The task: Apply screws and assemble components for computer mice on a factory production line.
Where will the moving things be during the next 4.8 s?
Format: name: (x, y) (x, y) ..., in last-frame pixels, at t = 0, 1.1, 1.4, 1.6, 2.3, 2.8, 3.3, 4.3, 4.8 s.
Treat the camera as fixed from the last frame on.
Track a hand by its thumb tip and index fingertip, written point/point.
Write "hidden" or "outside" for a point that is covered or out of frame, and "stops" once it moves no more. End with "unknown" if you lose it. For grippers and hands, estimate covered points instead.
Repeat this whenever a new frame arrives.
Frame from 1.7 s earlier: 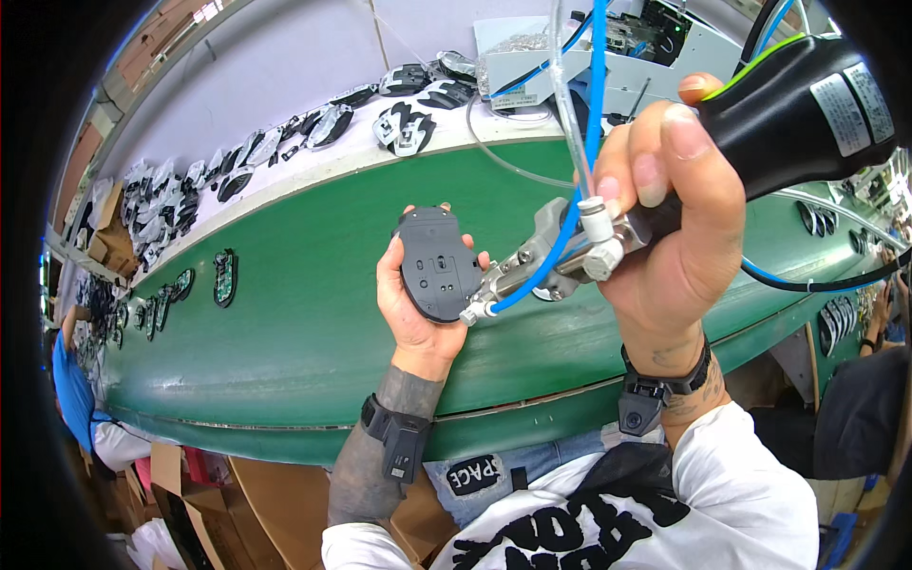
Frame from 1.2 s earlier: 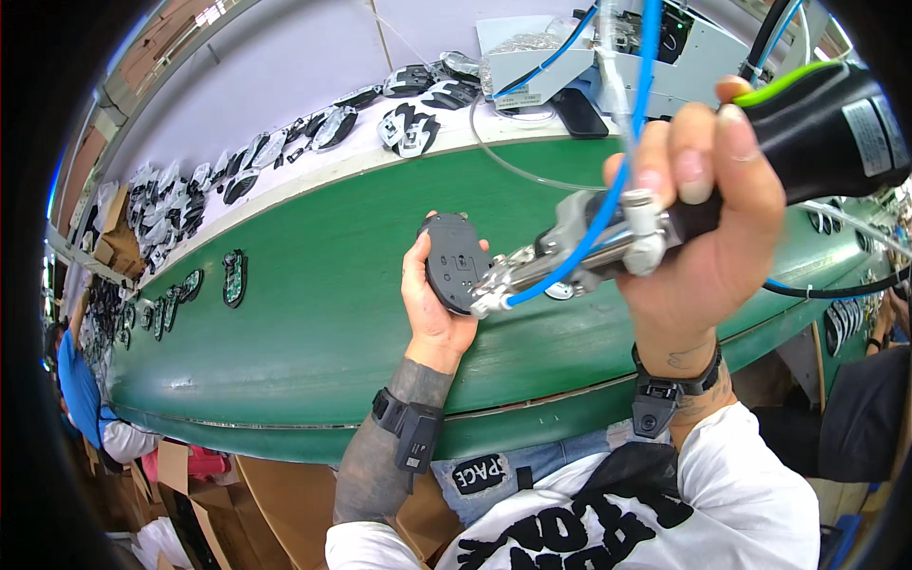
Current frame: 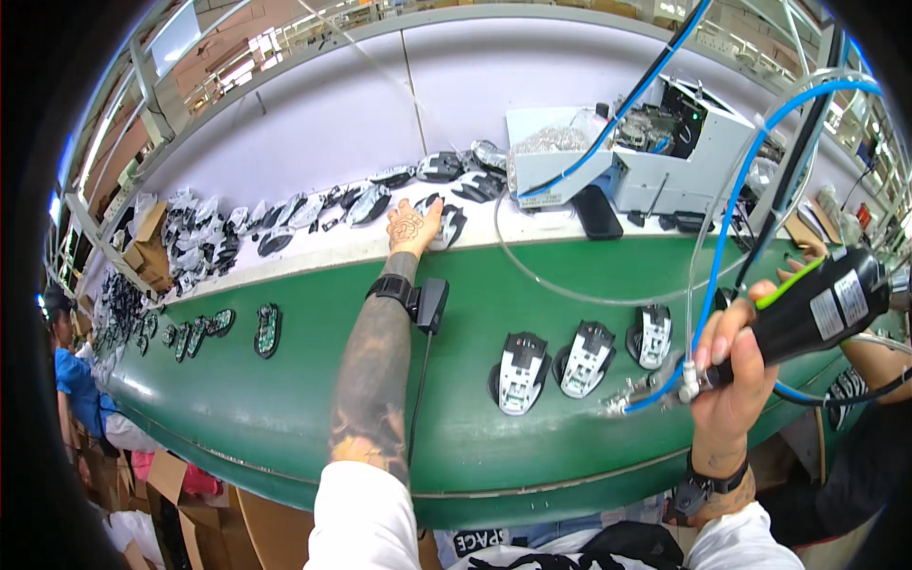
black pneumatic screwdriver: (777, 331) (752, 332) (763, 338) (729, 282) (722, 281) (740, 282) (714, 273) (705, 232) (671, 238)
black and white mouse shell: (425, 217) (273, 313) (280, 316) (350, 330) (506, 387) (522, 393) (493, 371) (503, 373) (493, 370)
black mouse base with circuit board: (266, 329) hidden hidden (354, 338) (505, 385) (517, 391) (489, 367) (471, 366) (458, 363)
left hand: (443, 206)/(405, 202) (288, 322)/(265, 297) (299, 325)/(283, 299) (365, 319)/(360, 296) (482, 359)/(499, 326) (490, 366)/(509, 328) (457, 343)/(478, 310) (438, 335)/(452, 321) (420, 331)/(445, 316)
right hand: (740, 332)/(752, 278) (741, 326)/(738, 277) (741, 326)/(742, 278) (700, 274)/(689, 247) (724, 245)/(708, 213) (700, 249)/(699, 217) (675, 247)/(674, 210) (633, 235)/(643, 225) (554, 282)/(584, 254)

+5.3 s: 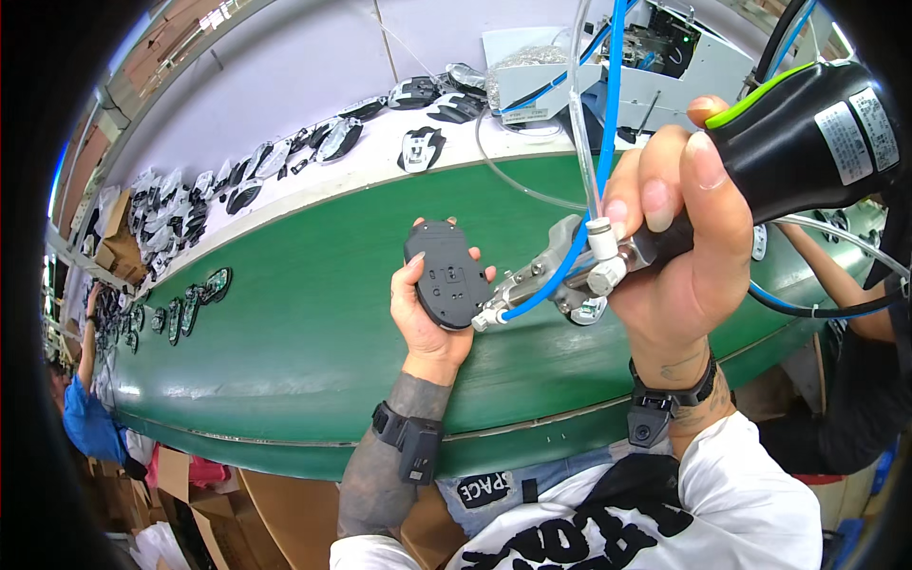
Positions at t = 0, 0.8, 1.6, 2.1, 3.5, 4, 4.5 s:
black pneumatic screwdriver: (727, 178) (754, 192) (778, 178) (764, 199) (813, 189) (786, 171) (800, 186)
black and white mouse shell: (447, 274) (470, 282) (477, 255) (502, 278) stops
black mouse base with circuit board: (447, 274) (471, 281) hidden hidden hidden hidden hidden
left hand: (415, 255)/(427, 218) (453, 260)/(459, 233) (480, 270)/(454, 231) (219, 476)/(225, 475) (379, 415)/(382, 414) (318, 502)/(309, 493) (386, 451)/(366, 438)
right hand: (705, 149)/(673, 93) (757, 167)/(711, 103) (715, 204)/(759, 160) (705, 262)/(756, 231) (704, 258)/(769, 237) (761, 207)/(799, 205) (723, 233)/(778, 223)

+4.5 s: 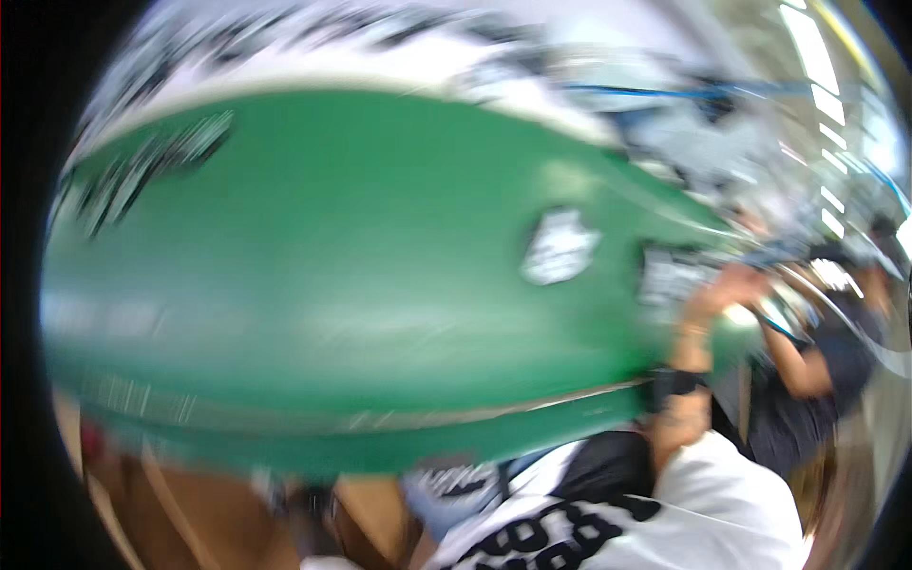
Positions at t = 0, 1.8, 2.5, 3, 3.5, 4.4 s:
black pneumatic screwdriver: (791, 254) (774, 229) (765, 221) (760, 214) (767, 245) (760, 280)
black and white mouse shell: hidden hidden hidden hidden (232, 216) (360, 116)
left hand: (304, 428)/(277, 409) (348, 348)/(318, 309) (327, 348)/(294, 302) (240, 497)/(172, 354) (234, 235)/(212, 168) (334, 142)/(329, 97)
right hand: (724, 265)/(764, 272) (704, 263)/(746, 258) (700, 264)/(742, 258) (700, 274)/(738, 258) (726, 285)/(753, 271) (726, 303)/(748, 283)

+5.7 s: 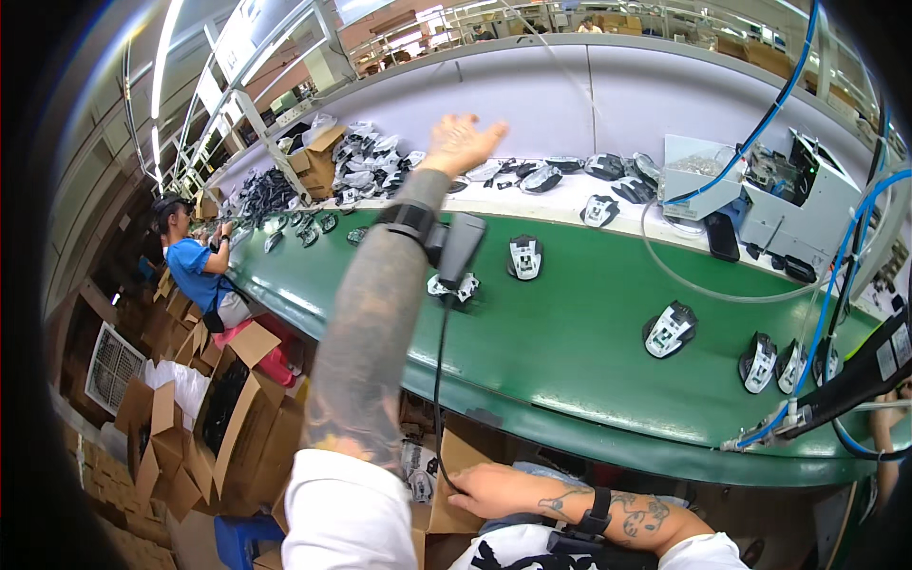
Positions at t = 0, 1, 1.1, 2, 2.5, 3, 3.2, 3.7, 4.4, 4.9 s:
black and white mouse shell: (453, 286) (453, 286) (453, 286) (453, 286) (453, 286) (453, 286) (453, 286) (489, 293) (433, 250) (445, 248)
left hand: (507, 130)/(471, 120) (506, 360)/(520, 362) (529, 453)/(544, 455) (346, 466)/(315, 484) (406, 353)/(406, 333) (571, 233)/(564, 223) (554, 237)/(552, 228) (490, 312)/(492, 279) (447, 254)/(434, 237) (457, 254)/(453, 234)
right hand: (448, 497)/(445, 484) (526, 377)/(533, 317) (541, 413)/(546, 365) (548, 536)/(564, 510) (543, 568)/(515, 553) (497, 331)/(500, 343) (482, 344)/(492, 353) (580, 445)/(588, 427) (601, 459)/(608, 440) (601, 453)/(607, 440)

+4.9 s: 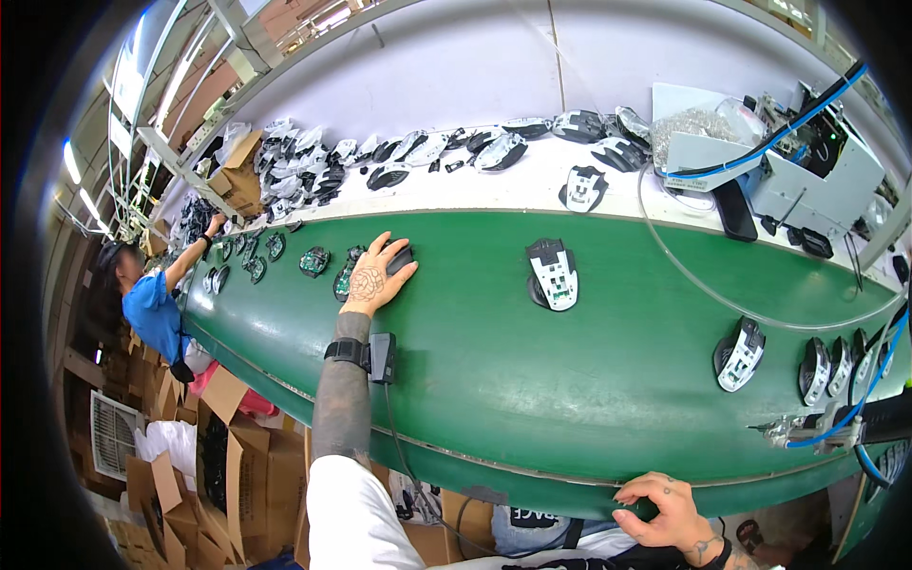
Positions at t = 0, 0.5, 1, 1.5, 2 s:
black and white mouse shell: (398, 261) (400, 264) (414, 270) (428, 276) hidden
left hand: (414, 267)/(404, 241) (417, 275)/(411, 247) (428, 279)/(417, 251) (437, 284)/(426, 254) (466, 275)/(443, 256)
right hand: (618, 512)/(624, 497) (614, 511)/(620, 496) (610, 516)/(616, 503) (644, 547)/(647, 541) (854, 482)/(875, 461)

